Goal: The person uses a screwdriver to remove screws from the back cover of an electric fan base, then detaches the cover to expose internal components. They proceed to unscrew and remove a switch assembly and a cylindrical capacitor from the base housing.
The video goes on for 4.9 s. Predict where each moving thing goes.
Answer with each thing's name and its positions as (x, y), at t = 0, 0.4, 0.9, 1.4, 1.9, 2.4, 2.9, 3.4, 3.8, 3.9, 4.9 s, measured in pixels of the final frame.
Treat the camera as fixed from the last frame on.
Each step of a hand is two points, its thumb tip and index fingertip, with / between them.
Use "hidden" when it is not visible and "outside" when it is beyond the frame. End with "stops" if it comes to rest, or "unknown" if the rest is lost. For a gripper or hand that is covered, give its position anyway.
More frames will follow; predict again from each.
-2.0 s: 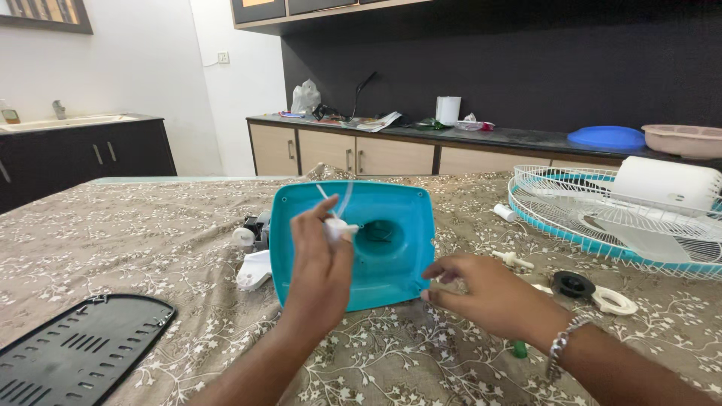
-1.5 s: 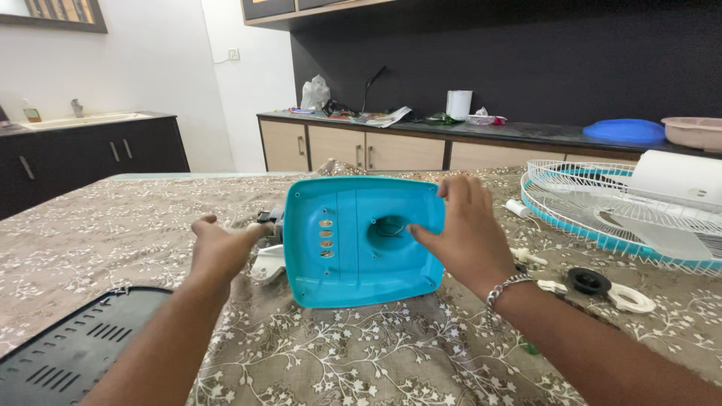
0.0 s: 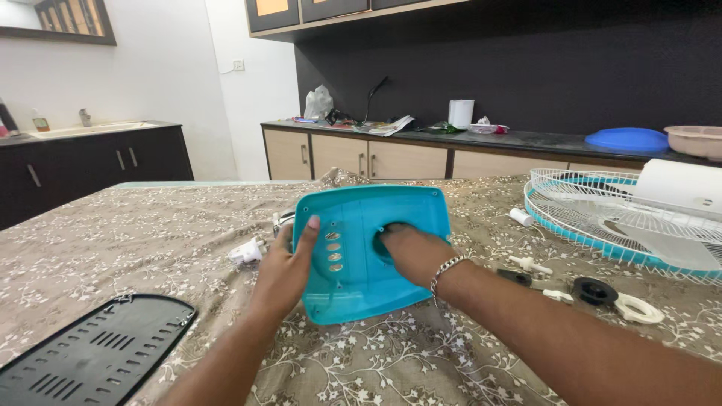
teal plastic fan base: (372, 253) (370, 243) (345, 241) (346, 250) (346, 242) (358, 251) stops
white cylindrical capacitor with wires: hidden hidden hidden hidden (247, 206) (403, 280) (392, 295) (415, 303) (415, 301) (419, 300) hidden
left hand: (312, 218)/(299, 221) (308, 210)/(305, 209) (274, 210)/(268, 216) (273, 214)/(268, 217) (275, 195)/(237, 170) (422, 288)/(381, 210) (414, 299)/(400, 277) (400, 278)/(399, 274) (395, 279)/(379, 259) (395, 282)/(383, 264) (403, 283)/(406, 272)
right hand: (399, 250)/(385, 243) (385, 244)/(383, 239) (373, 236)/(361, 237) (372, 272)/(371, 262) (374, 258)/(384, 247) (425, 263)/(416, 264) (407, 281)/(407, 280) (420, 270)/(409, 267) (426, 266)/(412, 272) (427, 262)/(414, 268) (416, 280)/(416, 284)

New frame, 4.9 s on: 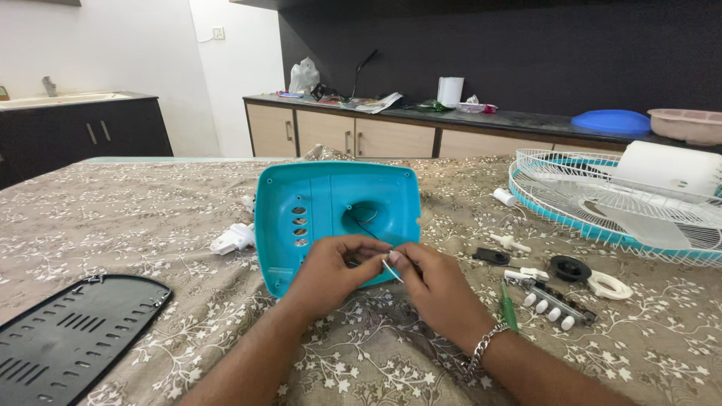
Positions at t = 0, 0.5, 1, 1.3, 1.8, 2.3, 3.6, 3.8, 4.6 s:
left hand: (383, 262)/(386, 251) (378, 262)/(381, 261) (373, 263)/(379, 263) (367, 254)/(377, 265) (376, 266)/(380, 269) (370, 244)/(371, 241) (367, 242)/(376, 275) (376, 256)/(378, 278) (368, 237)/(378, 273)
right hand: (396, 259)/(395, 263) (390, 266)/(394, 264) (392, 269)/(390, 260) (398, 271)/(397, 259) (394, 276)/(393, 263) (400, 254)/(400, 255) (394, 272)/(395, 265) stops

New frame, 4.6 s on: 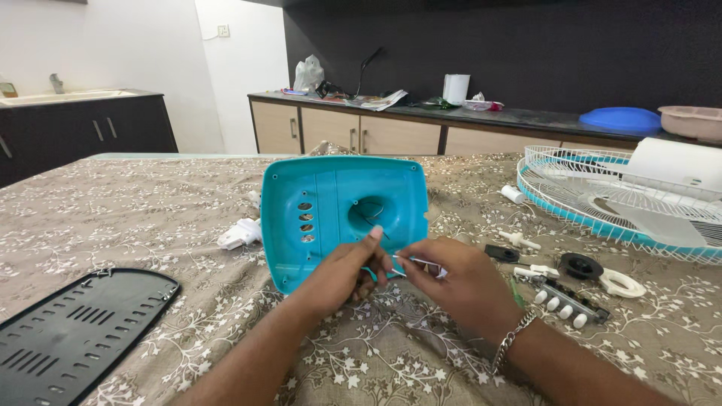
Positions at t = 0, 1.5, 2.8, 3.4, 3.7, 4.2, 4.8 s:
white cylindrical capacitor with wires: (440, 272) (455, 312) hidden (455, 317) (450, 313) (440, 272) (444, 271)
left hand: (375, 234)/(385, 270) (391, 260)/(388, 267) (375, 234)/(384, 254) (393, 260)/(391, 274) (381, 241)/(389, 261) (393, 260)/(392, 276) (380, 244)/(393, 271)
right hand: (405, 269)/(404, 257) (403, 263)/(401, 276) (404, 254)/(404, 255) (398, 264)/(406, 279) (409, 254)/(406, 262) (408, 276)/(409, 268) (410, 269)/(412, 264)

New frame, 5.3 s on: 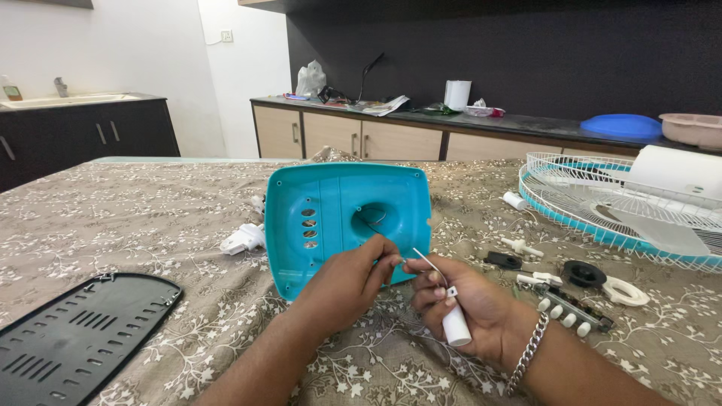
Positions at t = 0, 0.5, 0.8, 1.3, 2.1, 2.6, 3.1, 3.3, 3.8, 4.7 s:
white cylindrical capacitor with wires: (455, 321) (450, 277) (464, 319) (453, 274) (461, 322) (444, 275) (449, 330) (455, 319) (448, 277) (442, 278)
left hand: (393, 261)/(389, 262) (393, 259)/(396, 276) (396, 264)/(395, 264) (386, 246)/(399, 275) (395, 265)/(397, 268) (384, 243)/(388, 275) (396, 264)/(390, 264) (387, 241)/(389, 264) (390, 260)/(392, 278) (388, 268)/(390, 279)
right hand: (415, 259)/(413, 270) (410, 276)/(413, 268) (422, 256)/(415, 269) (413, 271)/(412, 261) (416, 264)/(409, 274) (405, 270)/(403, 270) (415, 263)/(406, 275) (407, 261)/(404, 271) (410, 277)/(406, 265) (405, 278)/(404, 274)

